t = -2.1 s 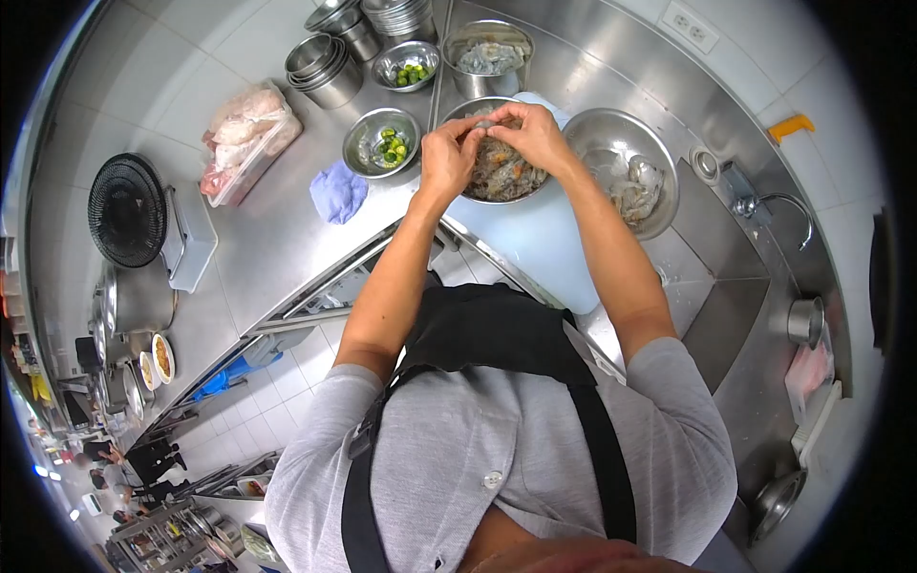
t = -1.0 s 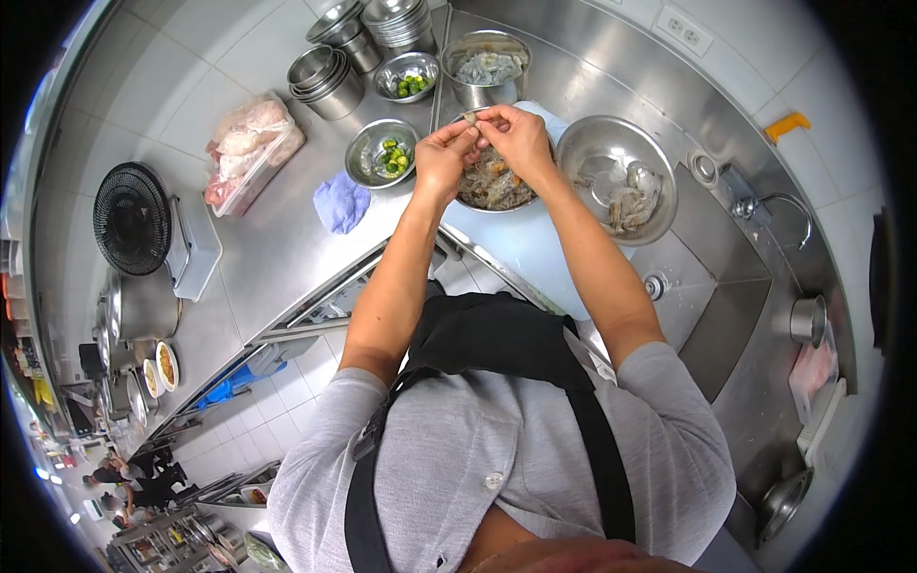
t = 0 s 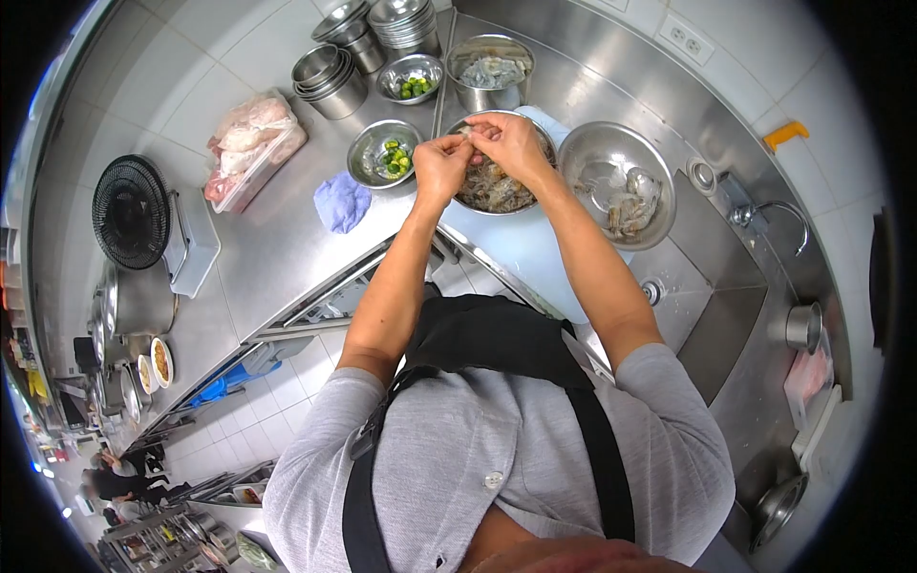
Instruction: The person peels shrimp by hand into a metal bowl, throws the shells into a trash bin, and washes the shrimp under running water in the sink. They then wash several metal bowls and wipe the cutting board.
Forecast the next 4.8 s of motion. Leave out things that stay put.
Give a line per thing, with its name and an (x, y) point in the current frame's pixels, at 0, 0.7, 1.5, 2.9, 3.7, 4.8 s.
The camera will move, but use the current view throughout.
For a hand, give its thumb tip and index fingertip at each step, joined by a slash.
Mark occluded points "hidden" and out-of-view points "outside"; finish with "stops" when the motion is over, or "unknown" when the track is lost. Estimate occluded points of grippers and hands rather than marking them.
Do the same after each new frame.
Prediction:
left hand: (472, 142)/(474, 142) (465, 132)/(471, 130) (466, 131)/(466, 124) stops

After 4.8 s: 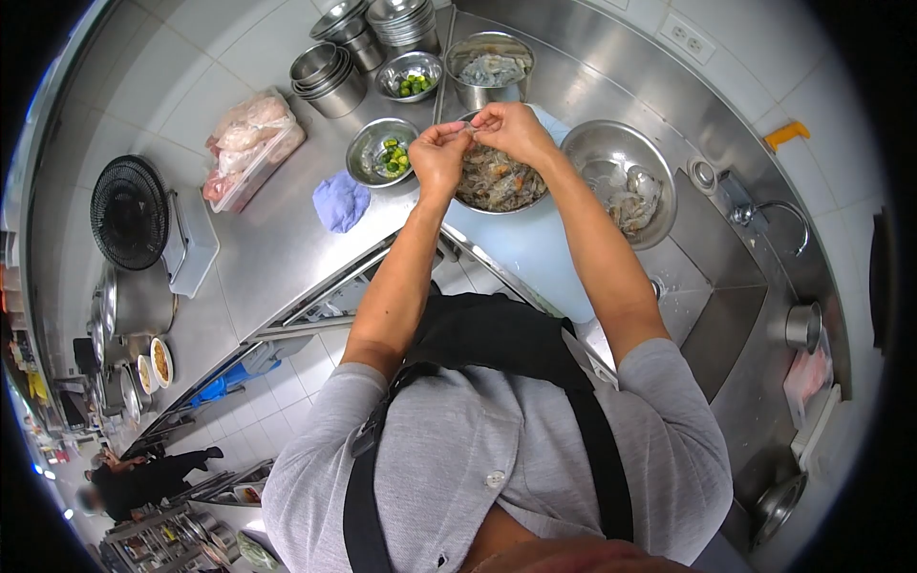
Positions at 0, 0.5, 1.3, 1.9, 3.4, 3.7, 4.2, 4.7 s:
raw grey shrimp: (470, 127) (472, 130) (451, 124) (486, 107) hidden hidden hidden hidden
raw grey shrimp: hidden hidden hidden hidden (472, 121) (476, 124) (479, 116) (458, 104)
left hand: (467, 132)/(462, 127) (469, 133)/(463, 129) (448, 116)/(447, 110) (495, 112)/(491, 92) (458, 136)/(458, 116) (469, 139)/(467, 125) (472, 142)/(470, 134) (448, 115)/(451, 110)
right hand: (478, 133)/(478, 126) (479, 132)/(479, 127) (495, 132)/(484, 123) (629, 168)/(626, 166) (483, 132)/(478, 120) (487, 124)/(487, 118) (486, 124)/(491, 118) (471, 109)/(469, 100)

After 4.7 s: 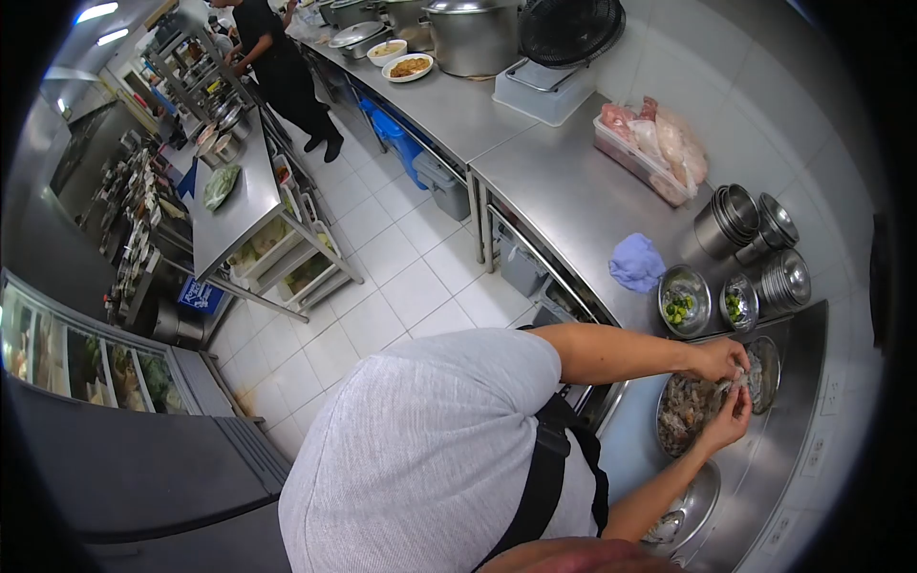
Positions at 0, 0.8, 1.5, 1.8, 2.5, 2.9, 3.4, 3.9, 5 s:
raw grey shrimp: (741, 378) (732, 384) (725, 389) (722, 396) (723, 401) (723, 400) (725, 393) (720, 395) (717, 394)
left hand: (735, 374)/(738, 376) (718, 391)/(722, 388) (719, 398)/(722, 392) (720, 407)/(723, 404) (720, 407)/(720, 408) (727, 392)/(729, 393) (722, 395)/(724, 392) (720, 390)/(722, 388) (713, 394)/(718, 385)
right hand: (737, 388)/(741, 383) (722, 393)/(727, 396) (723, 397)/(729, 395) (724, 401)/(728, 397) (728, 407)/(728, 403) (726, 410)/(729, 403) (724, 408)/(728, 403) (723, 404)/(725, 406) (714, 402)/(718, 403)

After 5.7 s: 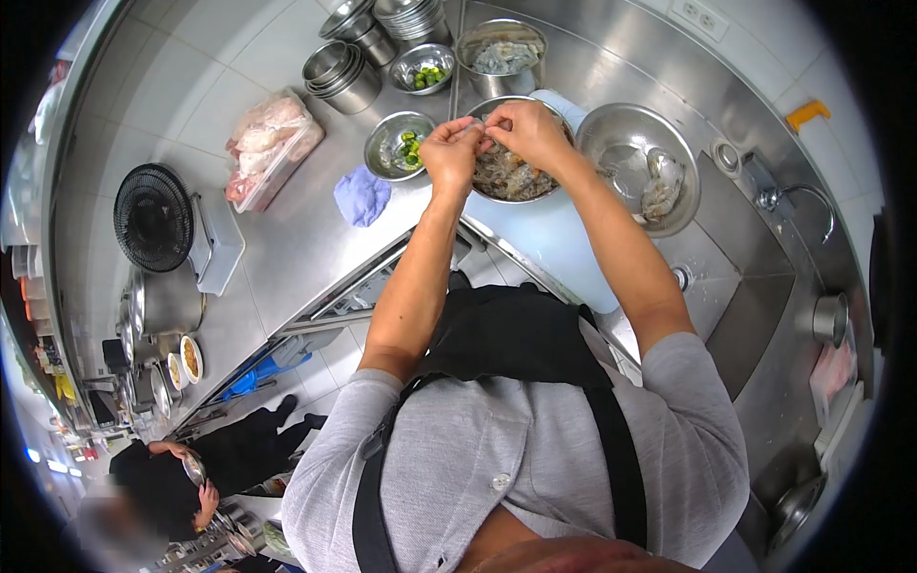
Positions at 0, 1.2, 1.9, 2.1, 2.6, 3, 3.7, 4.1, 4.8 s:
raw grey shrimp: hidden hidden hidden hidden (640, 216) (562, 129) (496, 124) stops
left hand: (479, 126)/(471, 121) (462, 122)/(456, 115) (472, 11)/outside (506, 33)/(502, 15) (520, 82)/(524, 71) (559, 156)/(551, 123) (490, 133)/(486, 119) stops
right hand: (495, 131)/(497, 126) (517, 113)/(515, 99) (659, 150)/(658, 148) (665, 190)/(663, 189) (648, 220)/(658, 218) (579, 122)/(572, 127) (507, 131)/(508, 121) (498, 127)/(503, 116) (512, 125)/(520, 121)

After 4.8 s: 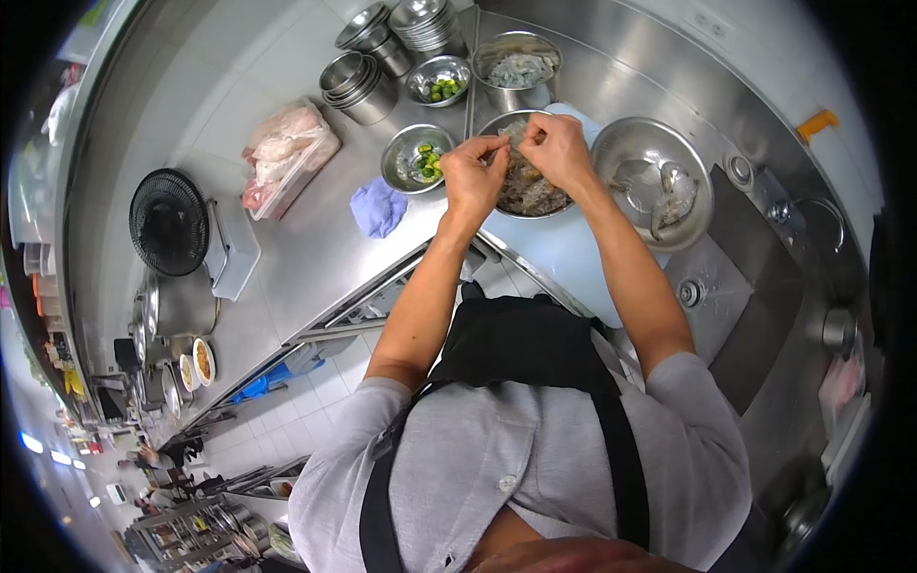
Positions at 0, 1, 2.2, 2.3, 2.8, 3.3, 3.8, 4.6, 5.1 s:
right hand: (527, 141)/(535, 137) (506, 132)/(508, 124) (520, 124)/(514, 119) (517, 126)/(511, 120) (525, 125)/(520, 120) (535, 129)/(528, 121) (527, 129)/(516, 123) stops

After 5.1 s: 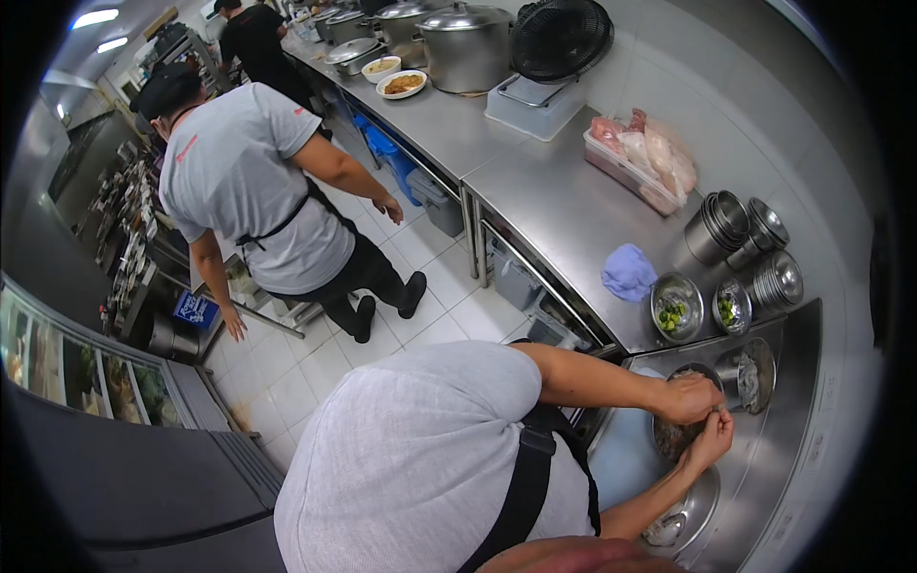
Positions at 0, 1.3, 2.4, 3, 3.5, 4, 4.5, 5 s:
raw grey shrimp: (715, 410) (711, 396) (704, 399) (706, 400) (704, 393) (701, 389) (709, 395) (714, 395)
left hand: (706, 416)/(708, 411) (707, 395)/(712, 389) (707, 391)/(710, 387) (705, 395)/(706, 389) (704, 390)/(706, 384) (702, 391)/(707, 383) (703, 398)/(715, 390) (706, 383)/(710, 379)

